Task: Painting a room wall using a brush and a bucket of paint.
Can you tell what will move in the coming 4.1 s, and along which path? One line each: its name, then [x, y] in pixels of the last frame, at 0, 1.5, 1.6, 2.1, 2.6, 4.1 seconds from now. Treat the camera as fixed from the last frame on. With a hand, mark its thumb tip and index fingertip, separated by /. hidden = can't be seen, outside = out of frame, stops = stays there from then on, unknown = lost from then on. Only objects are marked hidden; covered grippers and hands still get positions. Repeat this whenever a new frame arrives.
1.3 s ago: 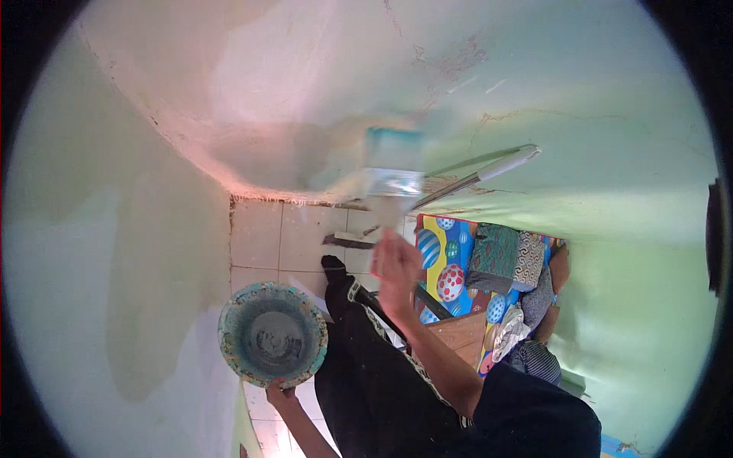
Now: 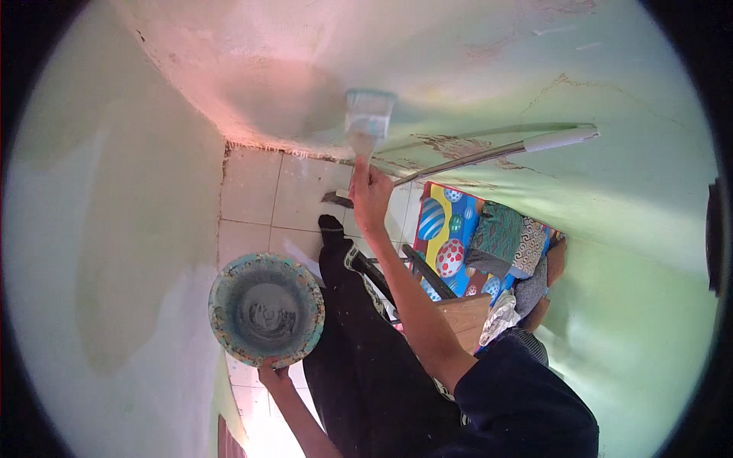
paint-splattered teal bucket: [267, 310] [275, 296] [277, 295] [303, 284] [305, 286] [293, 263]
wide paintbrush: [366, 132] [293, 287] [279, 283] [279, 273] [294, 272] [389, 224]
left hand: [277, 363]/[264, 353] [280, 352]/[259, 339] [280, 353]/[258, 338] [300, 342]/[281, 327] [299, 343]/[279, 326] [288, 316]/[268, 300]
right hand: [361, 161]/[356, 188] [304, 295]/[312, 287] [290, 289]/[297, 280] [277, 276]/[284, 275] [295, 268]/[305, 273] [390, 264]/[389, 268]

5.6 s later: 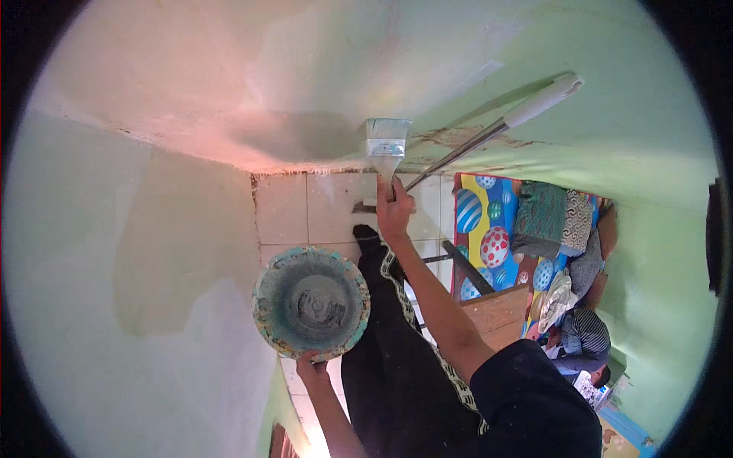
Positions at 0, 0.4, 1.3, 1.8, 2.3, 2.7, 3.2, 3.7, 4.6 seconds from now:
paint-splattered teal bucket: [312, 303] [310, 309] [307, 314] [314, 313] [314, 311] [313, 309] [319, 309] [327, 304] [324, 335]
wide paintbrush: [387, 152] [391, 174] [392, 150] [385, 178] [389, 163] [409, 181] [447, 169] [541, 85] [507, 154]
left hand: [316, 354]/[303, 342] [312, 356]/[301, 346] [318, 360]/[308, 352] [319, 362]/[307, 351] [320, 355]/[311, 348] [319, 356]/[308, 347] [321, 363]/[311, 358] [327, 362]/[318, 357] [322, 382]/[306, 371]
right hand: [383, 179]/[388, 181] [387, 207]/[395, 207] [386, 190]/[373, 208] [391, 194]/[382, 212] [391, 177]/[380, 195] [413, 206]/[402, 226] [449, 187]/[441, 215] [537, 126]/[512, 155] [513, 180]/[487, 215]

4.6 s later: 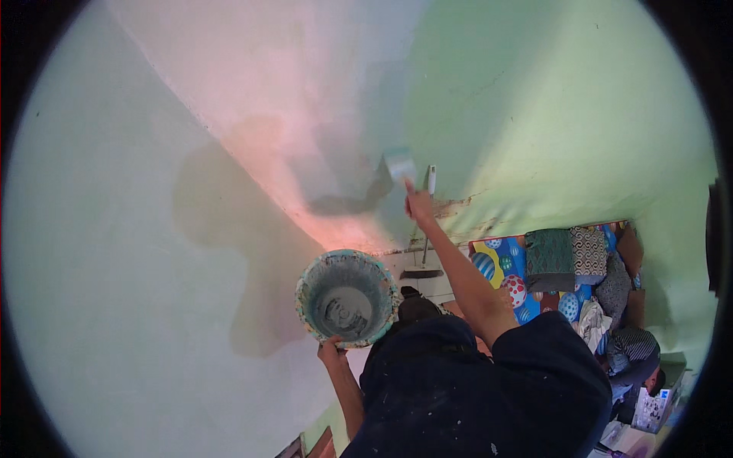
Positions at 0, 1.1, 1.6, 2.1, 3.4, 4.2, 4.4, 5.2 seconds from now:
paint-splattered teal bucket: [347, 299] [346, 296] [357, 290] [350, 289] [344, 327] [368, 385] [375, 388] [415, 389]
wide paintbrush: [403, 171] [367, 305] [350, 299] [355, 317] [348, 327] stops
broom with metal pole and white grip: [427, 232] [427, 232] [427, 232] [427, 232] [419, 222] [332, 259] [303, 280] [294, 374]
left hand: [340, 335]/[332, 330] [330, 341]/[319, 329] [332, 337]/[321, 323] [333, 335]/[320, 322] [353, 372]/[338, 372] [410, 391]/[404, 402] [416, 386]/[414, 394] [447, 368]/[450, 379]
right hand: [415, 182]/[416, 206] [389, 315]/[388, 298] [365, 320]/[363, 314] [367, 319]/[366, 315] [445, 226]/[445, 212] [353, 251]/[358, 250] [323, 287]/[329, 281] [296, 391]/[291, 386]

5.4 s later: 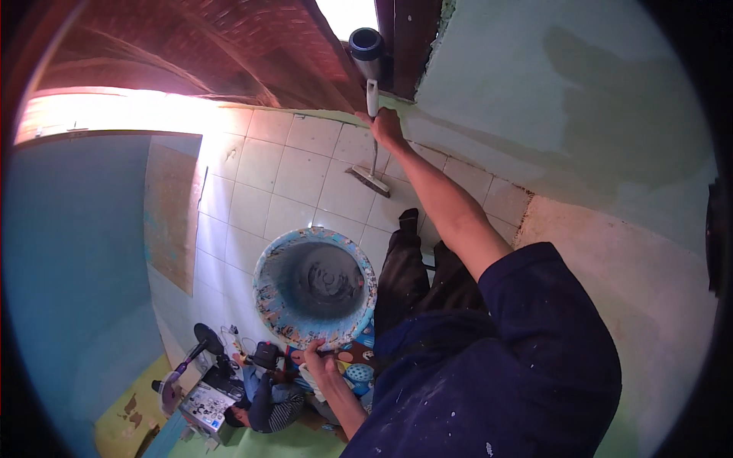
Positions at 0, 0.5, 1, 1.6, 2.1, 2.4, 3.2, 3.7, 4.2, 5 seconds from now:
paint-splattered teal bucket: [315, 287] [315, 279] [333, 263] [395, 255] [453, 290] [466, 310] [491, 357] [490, 377] [490, 360] [497, 334]
wide paintbrush: [400, 310] [400, 310] [400, 310] [387, 238] [433, 234] [449, 242] [476, 363] [465, 414] [440, 413] outside
broom with metal pole and white grip: [374, 147] [387, 138] [157, 177] stops
left hand: [322, 342]/[312, 330] [320, 337]/[311, 327] [319, 323]/[309, 308] [331, 307]/[330, 278] [352, 300]/[371, 262] [362, 305]/[390, 262] [386, 320]/[431, 279] [400, 322]/[457, 287] [409, 302]/[458, 272] [400, 290]/[443, 254]
right hand: [356, 118]/[372, 117] [379, 112]/[395, 115] [405, 221]/[403, 217] [399, 251]/[399, 245] [441, 255]/[443, 247] [449, 266]/[450, 256] [458, 372]/[477, 364] [448, 419]/[460, 416] [418, 411]/[434, 408] [421, 455]/outside

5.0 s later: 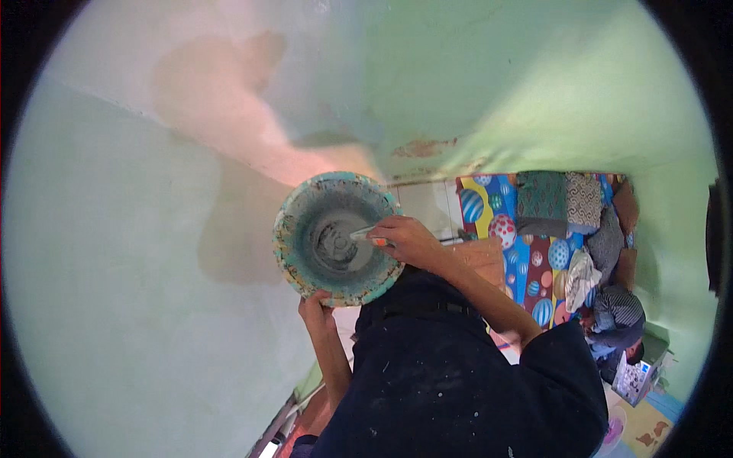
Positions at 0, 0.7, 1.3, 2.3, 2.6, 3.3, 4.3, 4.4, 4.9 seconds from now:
wide paintbrush: [365, 235] [349, 207] outside outside outside [429, 113] [442, 64] [433, 95] [430, 149]
right hand: [381, 247]/[374, 236] [373, 215]/[369, 202] [418, 62]/[400, 42] [510, 3]/outside unknown

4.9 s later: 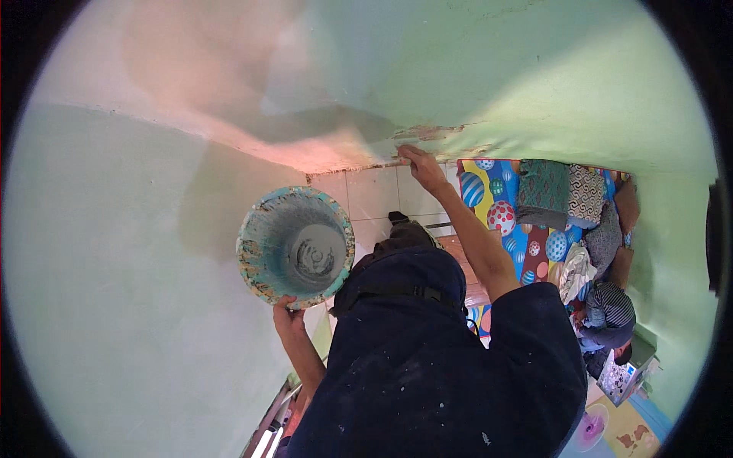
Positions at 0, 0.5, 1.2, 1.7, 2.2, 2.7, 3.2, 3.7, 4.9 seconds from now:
paint-splattered teal bucket: [297, 247] [299, 249] [299, 248] [302, 252] [318, 259] [321, 258] [319, 256] [327, 256] [290, 270]
wide paintbrush: [393, 153] [398, 36] [363, 167] [296, 253] [306, 225] [326, 212] [322, 222] [313, 233] [419, 162]
left hand: [292, 298]/[286, 289] [291, 297]/[286, 289] [292, 298]/[285, 289] [288, 302]/[278, 289] [304, 304]/[294, 287] [303, 301]/[296, 284] [303, 297]/[296, 281] [303, 299]/[296, 282] [294, 324]/[283, 313]
right hand: [412, 161]/[398, 152] [406, 99]/[391, 77] [380, 177]/[367, 169] [307, 251]/[295, 249] [313, 225]/[297, 225] [330, 214]/[327, 209] [331, 220]/[326, 215] [320, 237]/[318, 227] [452, 176]/[451, 175]

